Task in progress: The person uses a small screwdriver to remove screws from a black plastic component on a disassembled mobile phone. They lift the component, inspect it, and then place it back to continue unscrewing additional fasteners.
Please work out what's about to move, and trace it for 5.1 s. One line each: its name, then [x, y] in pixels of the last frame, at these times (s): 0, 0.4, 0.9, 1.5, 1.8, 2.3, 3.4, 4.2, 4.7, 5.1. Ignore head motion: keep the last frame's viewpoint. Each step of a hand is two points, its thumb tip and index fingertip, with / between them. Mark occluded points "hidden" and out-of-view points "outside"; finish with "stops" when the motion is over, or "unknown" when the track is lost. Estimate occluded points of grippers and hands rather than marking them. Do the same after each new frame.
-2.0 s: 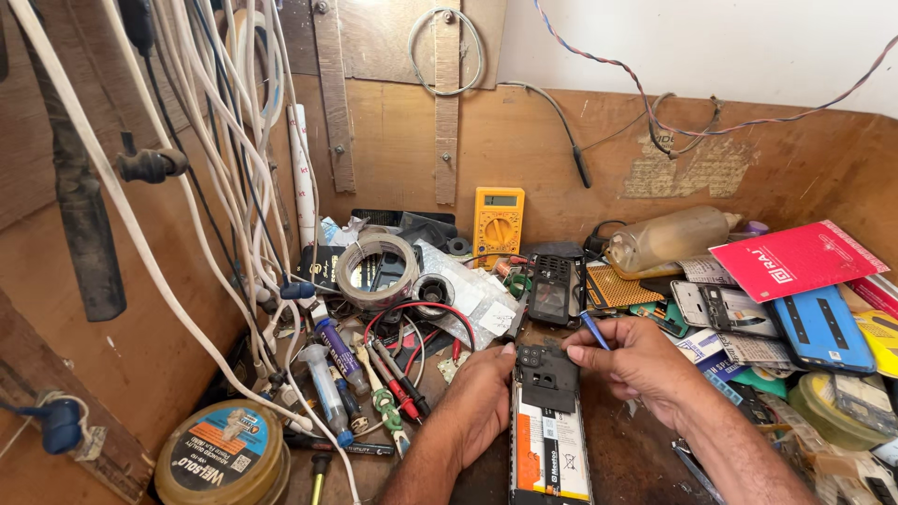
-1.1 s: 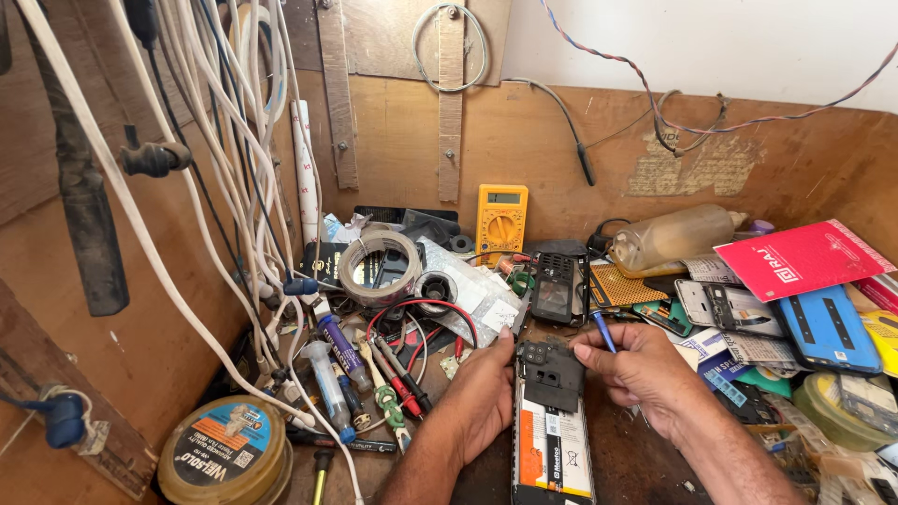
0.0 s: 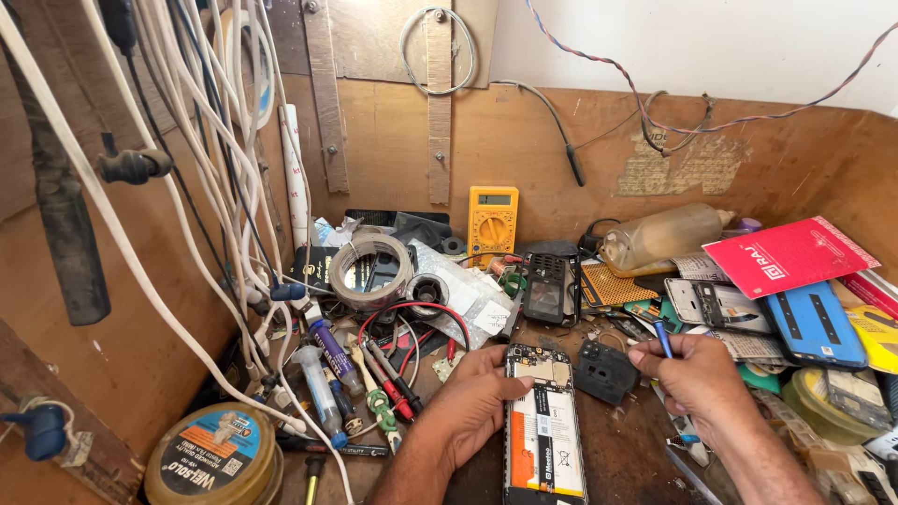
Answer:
opened phone with orange and white battery: [543, 428] [543, 428] [543, 427] [541, 428] [543, 428] [544, 428] [543, 431] [517, 396] [508, 431] [512, 427]
small blue screwdriver: [666, 348] [661, 351] [640, 354] [558, 425] [558, 425] [558, 420] [620, 400] [660, 400] [649, 373] [638, 364]
left hand: [530, 383]/[539, 356] [528, 385]/[539, 358] [525, 381]/[537, 357] [514, 349]/[532, 356] [511, 351]/[529, 353] [510, 351]/[526, 354] [533, 394]/[532, 355] [533, 337]/[522, 302] [511, 397]/[522, 360] [517, 398]/[526, 356]
right hand: [634, 356]/[636, 358] [629, 361]/[632, 360] [600, 370]/[613, 365] [526, 445]/[542, 425] [533, 437]/[539, 419] [528, 428]/[542, 410] [587, 394]/[587, 392] [629, 387]/[630, 383] [613, 380]/[634, 367] [597, 392]/[625, 365]

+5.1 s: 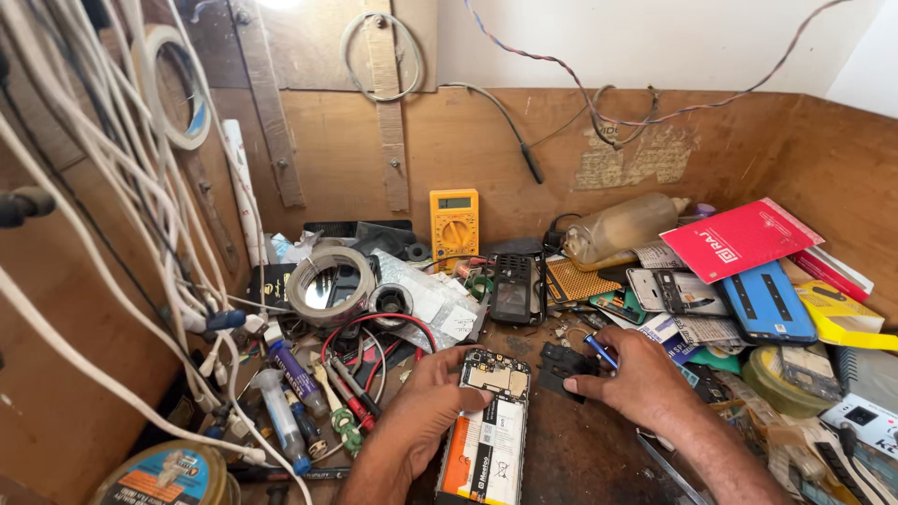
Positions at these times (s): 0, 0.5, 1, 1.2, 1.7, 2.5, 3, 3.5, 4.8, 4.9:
black plastic motherboard cover: [565, 370] [569, 368] [566, 354] [558, 348] [498, 385] [523, 358] [543, 358] [538, 366] [536, 375] [537, 374]
small blue screwdriver: [606, 356] [612, 346] [627, 326] [624, 323] [564, 348] [593, 336] [613, 340] [607, 345] [605, 354] [603, 355]
left hand: [488, 403]/[496, 359] [489, 401]/[499, 358] [491, 397]/[494, 358] [486, 400]/[496, 359] [459, 347]/[488, 352] [485, 364]/[495, 348] [492, 377]/[485, 347] [491, 367]/[486, 349] stops
right hand: [568, 388]/[595, 358] [577, 375]/[598, 346] [597, 342]/[596, 334] [591, 334]/[588, 328] [533, 364]/[535, 357] [559, 342]/[561, 342] [582, 342]/[577, 344] [575, 347]/[574, 350] [574, 358]/[575, 359] [573, 358]/[573, 359]

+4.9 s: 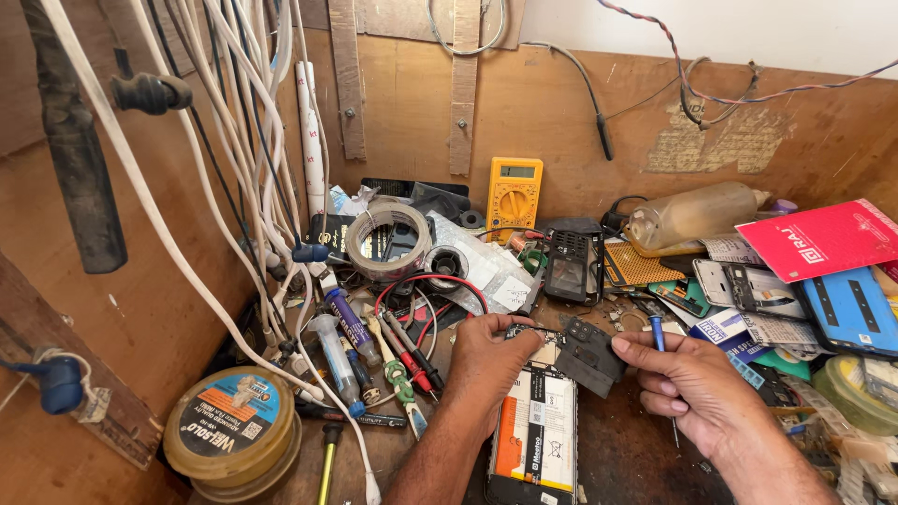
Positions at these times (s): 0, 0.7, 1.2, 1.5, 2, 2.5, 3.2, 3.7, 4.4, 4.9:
black plastic motherboard cover: [591, 355] [589, 355] [590, 356] [600, 354] [585, 384] [551, 374] [546, 361] stops
small blue screwdriver: [659, 345] [657, 346] [658, 345] [669, 341] [644, 348] [613, 337] [606, 322] [605, 319] [603, 322] [610, 331]
left hand: [541, 338]/[538, 326] [542, 339]/[538, 327] [538, 338]/[534, 327] [541, 340]/[538, 330] [507, 306]/[537, 329] [502, 302]/[538, 329] [505, 304]/[540, 330] [507, 307]/[541, 330] [515, 315]/[541, 332] [536, 333]/[543, 331]
right hand: [626, 345]/[625, 346] [625, 345]/[620, 348] [624, 346]/[623, 348] [638, 343]/[633, 345] [613, 360]/[611, 361] [578, 354]/[583, 351] [565, 339]/[576, 339] stops

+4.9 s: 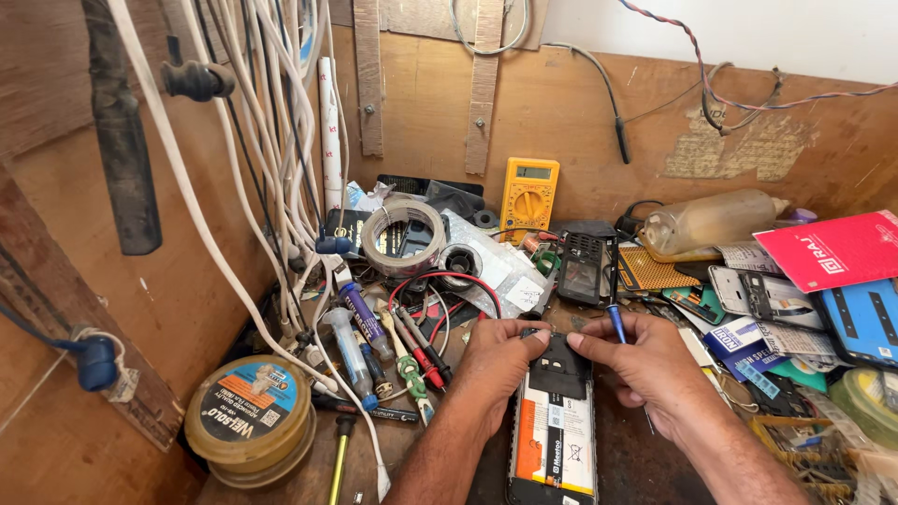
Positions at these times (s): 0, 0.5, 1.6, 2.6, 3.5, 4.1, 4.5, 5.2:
small blue screwdriver: [622, 335] [613, 338] [619, 342] [617, 339] [615, 302] [609, 308] [596, 311] [599, 305]
left hand: [547, 335]/[554, 334] [545, 338]/[551, 336] [540, 327]/[555, 335] [560, 353]/[557, 337] stops
right hand: [576, 340]/[585, 341] [573, 343]/[585, 349] [578, 347]/[590, 349] [574, 345]/[587, 349] [616, 298]/[636, 261] [604, 308]/[618, 273] [576, 304]/[599, 284] [585, 307]/[597, 290]

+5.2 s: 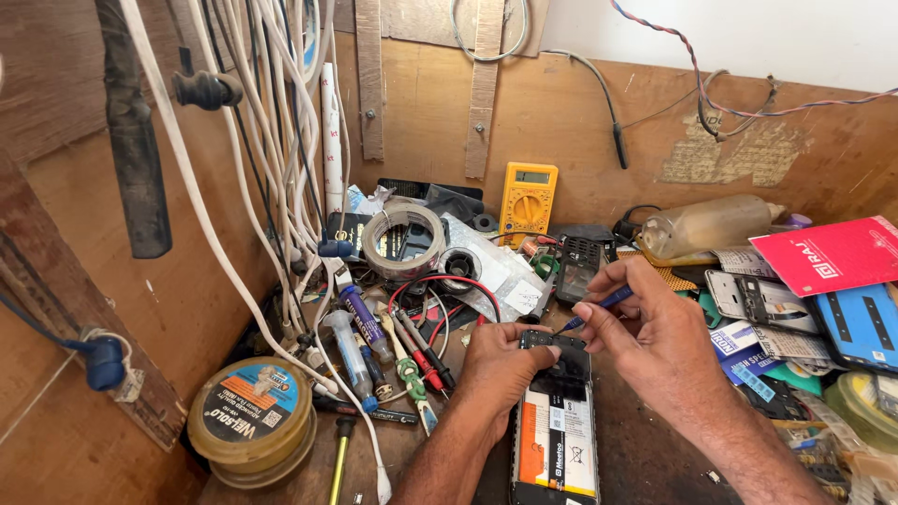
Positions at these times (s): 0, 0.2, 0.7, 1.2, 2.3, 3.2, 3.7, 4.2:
small blue screwdriver: [596, 309] [597, 310] [602, 307] [599, 312] [584, 303] [576, 302] [594, 306] [585, 321]
right hand: [583, 310]/[594, 294] [587, 312]/[594, 297] [588, 306]/[604, 294] [586, 311]/[602, 299] [560, 309]/[580, 291] [558, 310]/[572, 291] [569, 312]/[602, 300] [588, 338]/[581, 322]

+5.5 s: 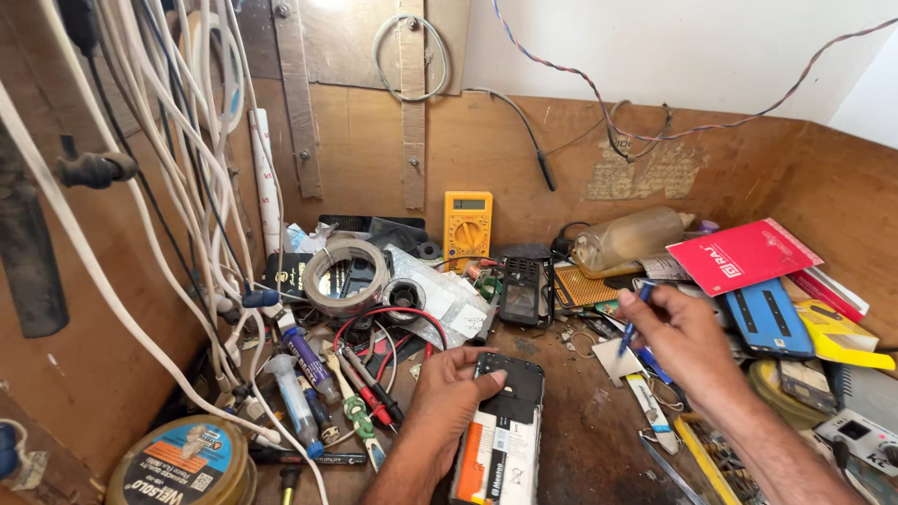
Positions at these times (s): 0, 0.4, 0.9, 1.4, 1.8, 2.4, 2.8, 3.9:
small blue screwdriver: [636, 313] [586, 324] [575, 324] [568, 324] [525, 349] [516, 366] [517, 370] [516, 374]
left hand: [504, 376]/[501, 358] [511, 386]/[513, 368] [515, 387]/[511, 370] [511, 403]/[513, 371] [507, 410]/[518, 365] [509, 414]/[520, 372] stops
right hand: [623, 299]/[619, 310] [568, 336]/[573, 330] [557, 338]/[565, 329] [547, 331]/[553, 335] [512, 360]/[522, 351] [509, 379]/[516, 367] [504, 382]/[513, 367] [503, 384]/[510, 371]

